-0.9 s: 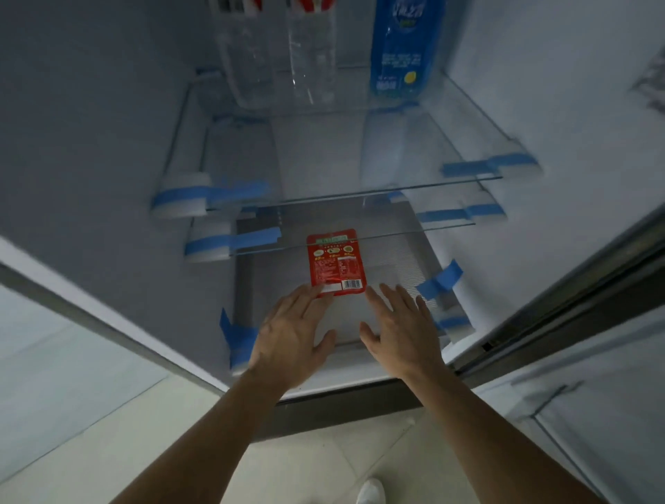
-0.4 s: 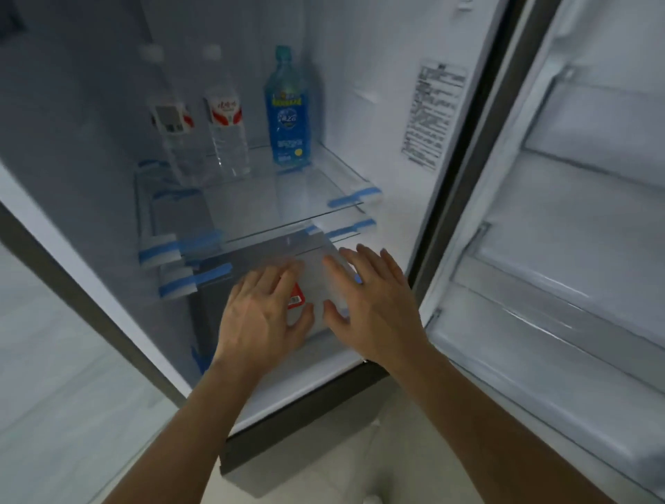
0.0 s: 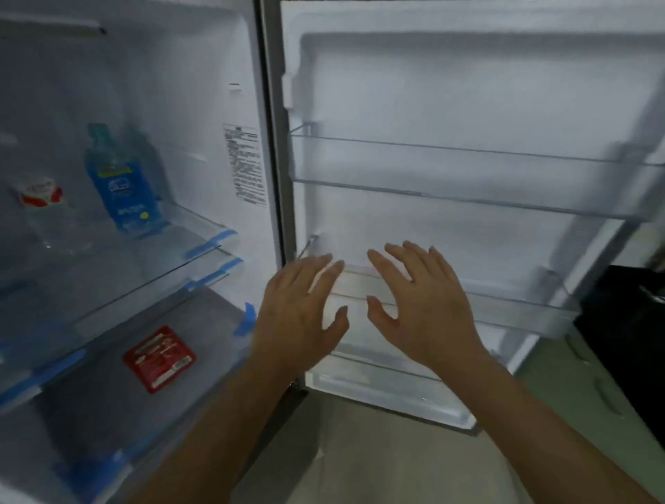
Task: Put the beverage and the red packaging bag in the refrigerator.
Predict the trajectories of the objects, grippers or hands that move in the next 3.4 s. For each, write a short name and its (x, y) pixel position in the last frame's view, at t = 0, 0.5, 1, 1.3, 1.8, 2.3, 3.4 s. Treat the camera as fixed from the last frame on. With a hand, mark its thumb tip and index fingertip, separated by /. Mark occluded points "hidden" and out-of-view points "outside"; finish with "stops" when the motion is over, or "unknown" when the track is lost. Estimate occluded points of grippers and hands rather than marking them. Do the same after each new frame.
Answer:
gray refrigerator door: (457, 223) (457, 223) (457, 262) (450, 378) outside outside (79, 271)
left hand: (347, 307)/(337, 267) (450, 339)/(447, 289) (398, 383)/(410, 321) (390, 485)/(396, 390) outside outside outside
right hand: (369, 295)/(376, 257) (508, 348)/(508, 307) (509, 434)/(517, 367) outside/(473, 472) outside outside (38, 438)/(10, 340)

